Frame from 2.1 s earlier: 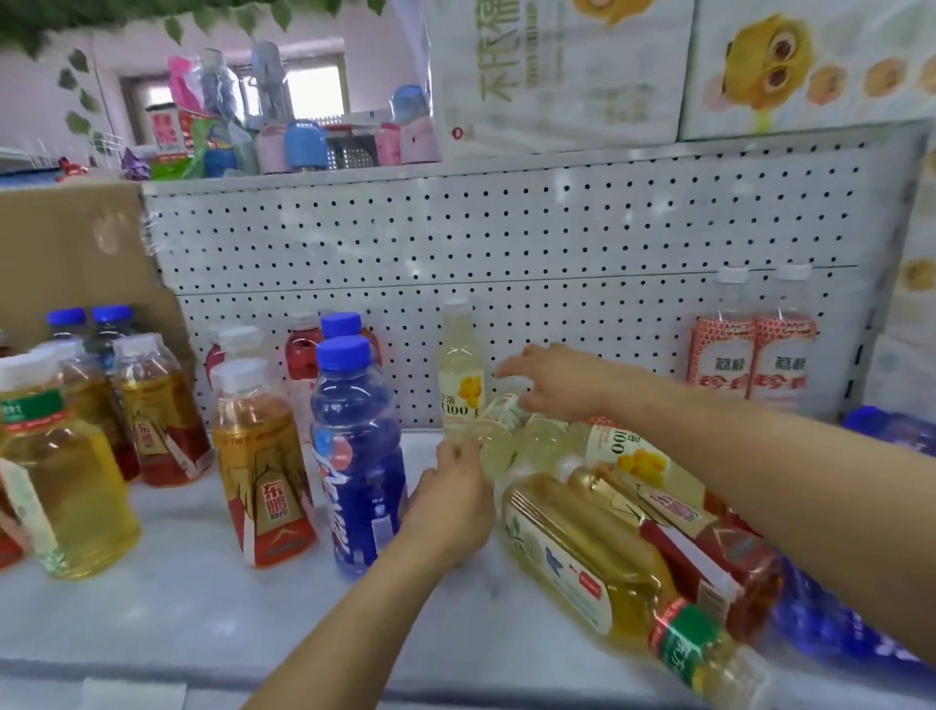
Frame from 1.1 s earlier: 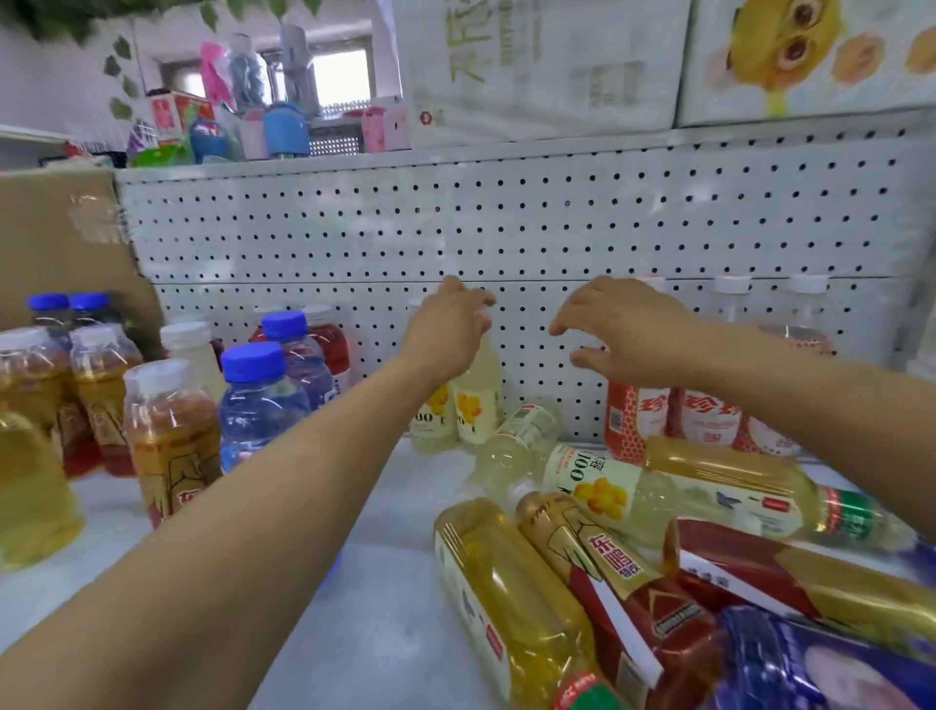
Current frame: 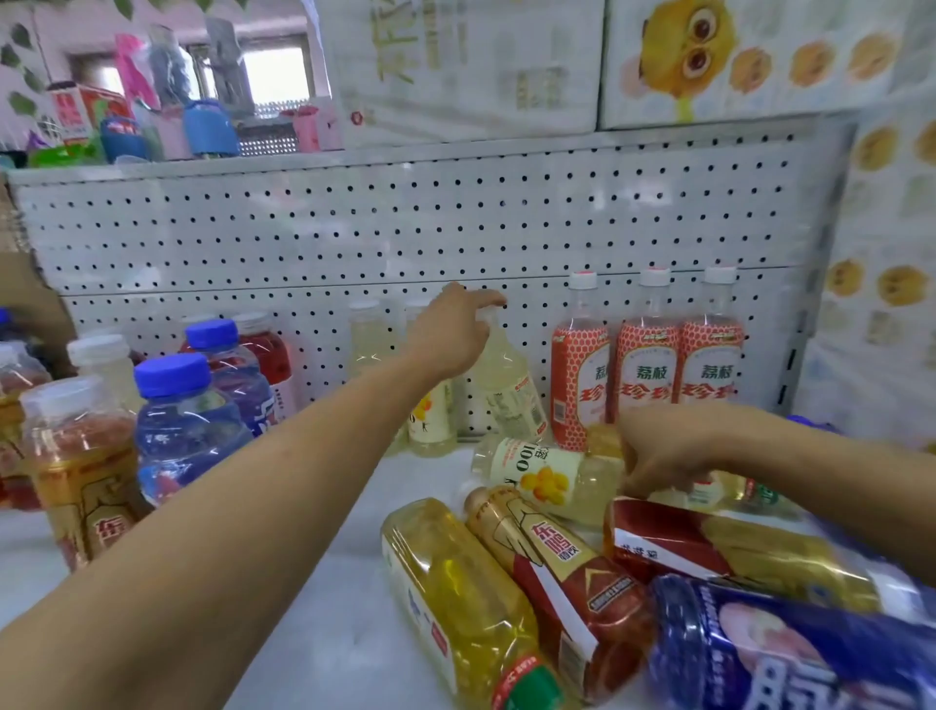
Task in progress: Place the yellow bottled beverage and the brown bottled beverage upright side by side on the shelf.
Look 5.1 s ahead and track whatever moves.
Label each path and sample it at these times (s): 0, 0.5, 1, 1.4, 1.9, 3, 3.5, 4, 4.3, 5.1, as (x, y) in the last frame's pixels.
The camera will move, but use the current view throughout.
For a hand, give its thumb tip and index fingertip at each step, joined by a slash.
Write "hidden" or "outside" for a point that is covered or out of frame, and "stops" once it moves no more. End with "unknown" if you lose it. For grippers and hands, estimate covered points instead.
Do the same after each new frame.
pale yellow C100 bottle: (509, 384) (545, 337) stops
pale yellow C100 bottle: (553, 477) (546, 437) (527, 414) (538, 384) stops
yellow tea bottle with green neck band: (461, 603) (461, 603) (489, 653) (456, 624) (367, 457) (347, 454) stops
brown and gold energy drink bottle: (563, 583) (563, 583) (563, 583) (563, 583) (570, 603) (434, 495) stops
yellow tea bottle with green neck band: (717, 490) (717, 490) (717, 490) (717, 490) (717, 490) (717, 490) (703, 476) (664, 413) (665, 412) (686, 338)
brown and gold energy drink bottle: (746, 553) (746, 553) (746, 553) (746, 553) (746, 553) (746, 553) (746, 553) (746, 553) (746, 553) (650, 532)
blue Mizone bottle: (797, 651) (797, 651) (797, 651) (797, 651) (797, 651) (797, 651) (797, 651) (797, 651) (797, 651) (753, 631)
blue Mizone bottle: (791, 440) (791, 440) (791, 440) (791, 440) (791, 440) outside (911, 535) (900, 520) (855, 414) (902, 466)
left hand: (478, 317)/(504, 293) (526, 386)/(530, 326) (498, 648)/(505, 510) (431, 681)/(446, 553) (404, 481)/(358, 447) (662, 520)/(628, 412) (670, 502)/(677, 439) (695, 444)/(635, 377) (671, 444)/(600, 373) (700, 543)/(627, 512)
right hand: (621, 493)/(651, 485) (587, 415)/(602, 394) (518, 362)/(535, 300) (498, 494)/(532, 479) (468, 579)/(494, 503) (838, 472)/(859, 465) (816, 497)/(844, 475) (822, 479)/(859, 462) (790, 443)/(816, 402) outside/(900, 655)

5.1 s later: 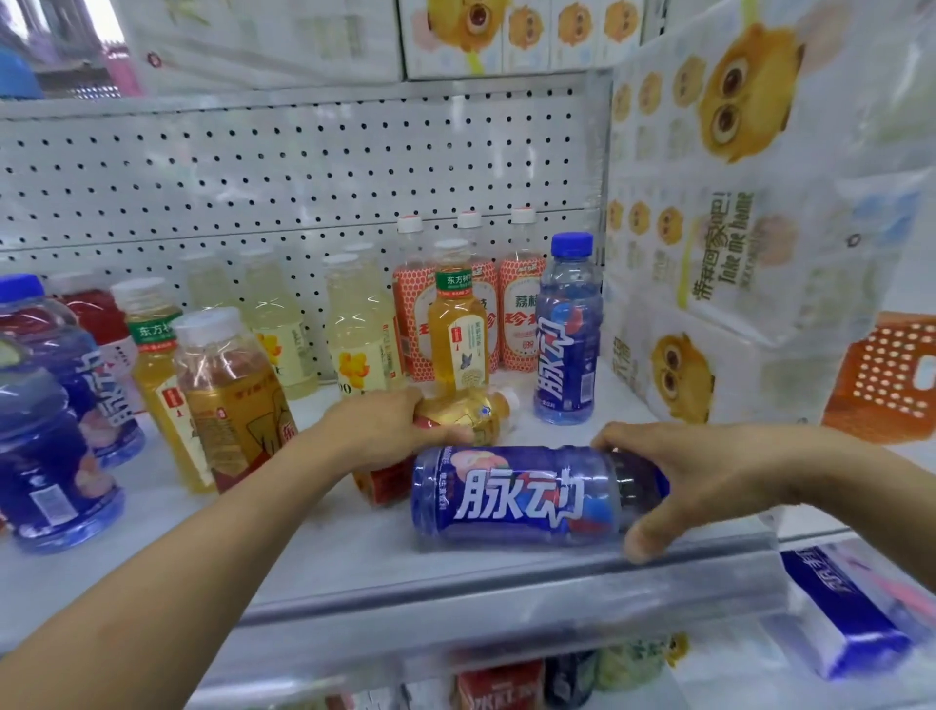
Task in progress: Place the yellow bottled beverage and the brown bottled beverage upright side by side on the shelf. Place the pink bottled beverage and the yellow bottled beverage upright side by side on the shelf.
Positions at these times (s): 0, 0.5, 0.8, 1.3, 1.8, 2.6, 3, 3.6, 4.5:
brown and gold energy drink bottle: (446, 427) (417, 401) (381, 392) (377, 388) (377, 388) (377, 388) (377, 388) hidden hidden
blue Mizone bottle: (534, 495) (525, 407) (476, 394) (466, 395) (484, 390) (391, 514) outside outside outside
blue Mizone bottle: (567, 331) (567, 331) (567, 331) (567, 331) (593, 359) (559, 506) hidden hidden outside
left hand: (473, 427)/(434, 416) (428, 386)/(408, 392) (408, 400)/(355, 370) (509, 443)/(440, 350) (544, 427)/(485, 368) (445, 546)/(354, 461) unknown
right hand: (612, 556)/(582, 479) (563, 374)/(570, 324) (465, 352)/(468, 290) (563, 308)/(613, 272) (556, 387)/(578, 340) (507, 503)/(517, 418) unknown

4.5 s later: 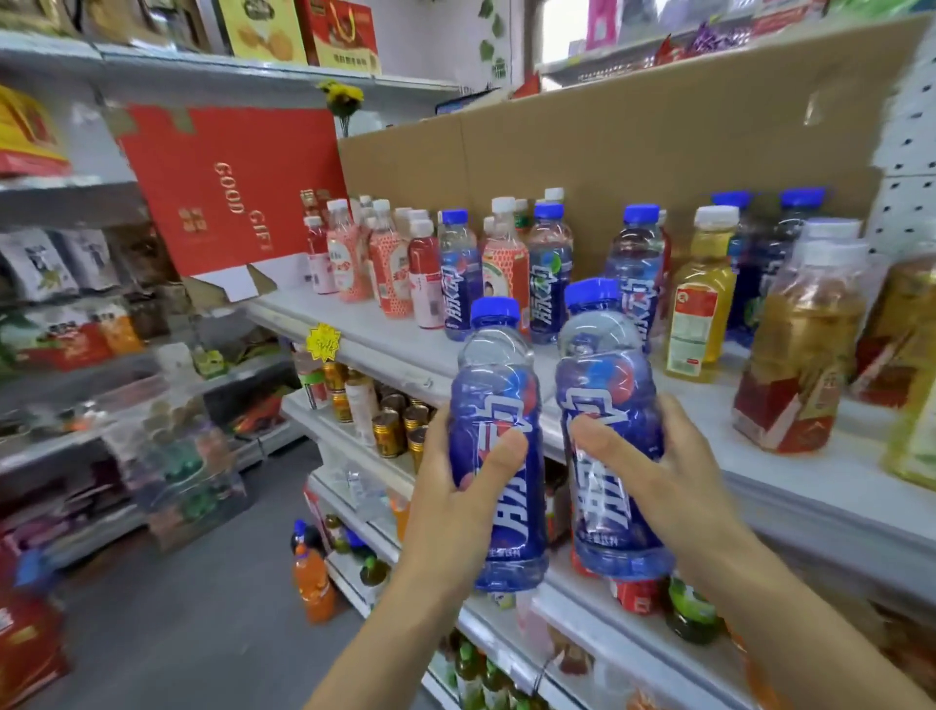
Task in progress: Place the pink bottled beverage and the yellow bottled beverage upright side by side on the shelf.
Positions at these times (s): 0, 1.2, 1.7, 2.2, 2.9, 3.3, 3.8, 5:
blue Mizone bottle: (497, 447) (582, 305) (575, 289) stops
blue Mizone bottle: (611, 432) (659, 310) (608, 312) (601, 297) stops
brown and gold energy drink bottle: (801, 348) (801, 348) (801, 348) (801, 348) (835, 371) (875, 388) (875, 384) (509, 369)
brown and gold energy drink bottle: (815, 293) (815, 293) (815, 293) (815, 293) (815, 293) (810, 301) (762, 341) (442, 379)
left hand: (521, 437)/(479, 392) (603, 329)/(580, 289) (578, 286)/(573, 262) (542, 274)/(558, 261) (774, 311)/(767, 291) (874, 314)/(786, 270) (809, 345)/(747, 286) (444, 356)/(442, 331)
right hand: (583, 427)/(601, 395) (629, 333)/(694, 295) (587, 347)/(627, 301) (575, 338)/(642, 299) (770, 370)/(852, 340) (807, 392)/(890, 350) (814, 388)/(882, 346) (472, 362)/(505, 342)

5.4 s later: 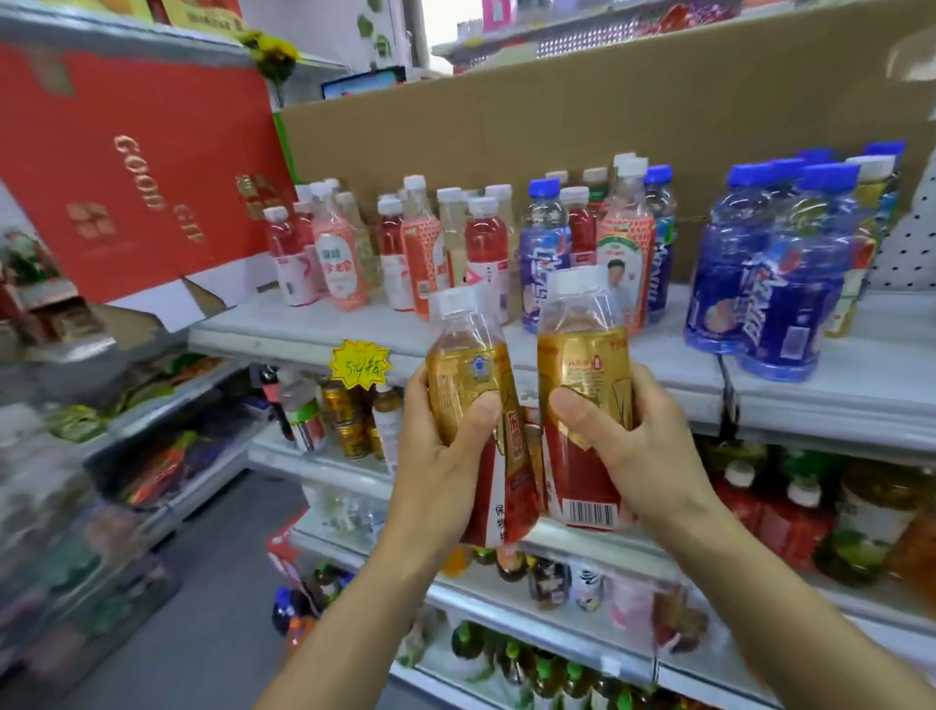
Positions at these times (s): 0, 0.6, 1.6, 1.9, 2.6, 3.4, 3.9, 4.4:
brown and gold energy drink bottle: (586, 398) (378, 309) (274, 270) (242, 273) (233, 276) stops
brown and gold energy drink bottle: (480, 417) (310, 334) (239, 262) (216, 248) (234, 238) stops
pink lychee soda bottle: hidden hidden (307, 235) (307, 235) (307, 235) (313, 250) (307, 253) (284, 293)
pink lychee soda bottle: (336, 249) (336, 249) (336, 249) (336, 249) (336, 249) (346, 259) (344, 252) (327, 279)
left hand: (499, 397)/(465, 357) (312, 311)/(300, 298) (247, 259)/(232, 238) (193, 246)/(219, 236) (248, 215)/(243, 185) (310, 223)/(324, 229) (317, 246)/(322, 242) (293, 283)/(311, 277)
right hand: (562, 397)/(572, 366) (341, 300)/(371, 288) (246, 275)/(277, 250) (217, 287)/(245, 252) (296, 234)/(341, 204) (322, 265)/(343, 242) (316, 258)/(341, 231) (296, 282)/(323, 253)

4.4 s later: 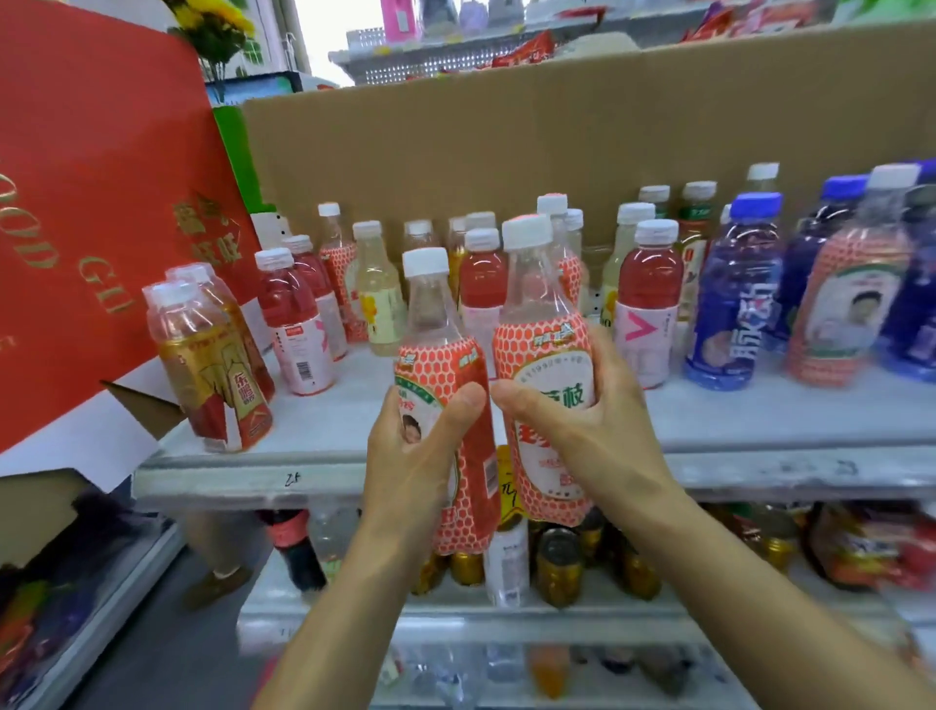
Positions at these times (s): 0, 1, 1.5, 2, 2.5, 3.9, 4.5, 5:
pink lychee soda bottle: (443, 407) outside outside outside outside outside outside outside
pink lychee soda bottle: (544, 373) outside outside outside outside outside outside outside
left hand: (487, 391)/(465, 367) outside outside outside outside outside outside outside
right hand: (496, 388)/(535, 329) outside outside outside outside outside outside outside

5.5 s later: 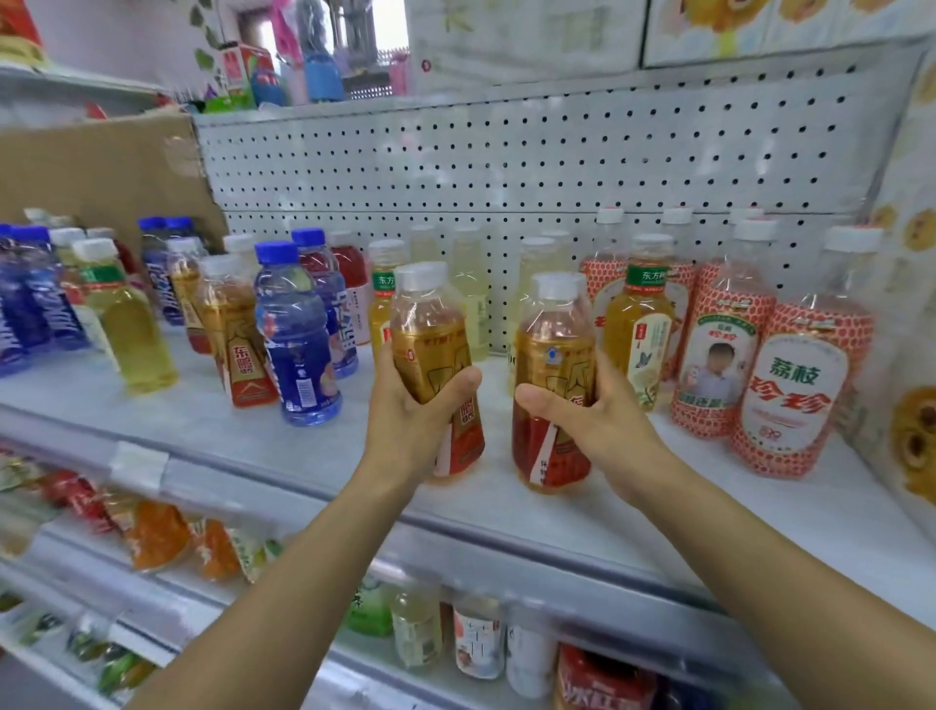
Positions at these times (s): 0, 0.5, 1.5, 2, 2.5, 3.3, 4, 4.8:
brown and gold energy drink bottle: (436, 373) (311, 441) outside outside outside outside outside outside
brown and gold energy drink bottle: (556, 384) (451, 401) outside outside outside outside outside outside
left hand: (477, 370)/(425, 325) (359, 436)/(325, 383) outside outside outside outside outside outside
right hand: (511, 389)/(547, 325) (396, 424)/(437, 359) outside outside outside outside outside outside

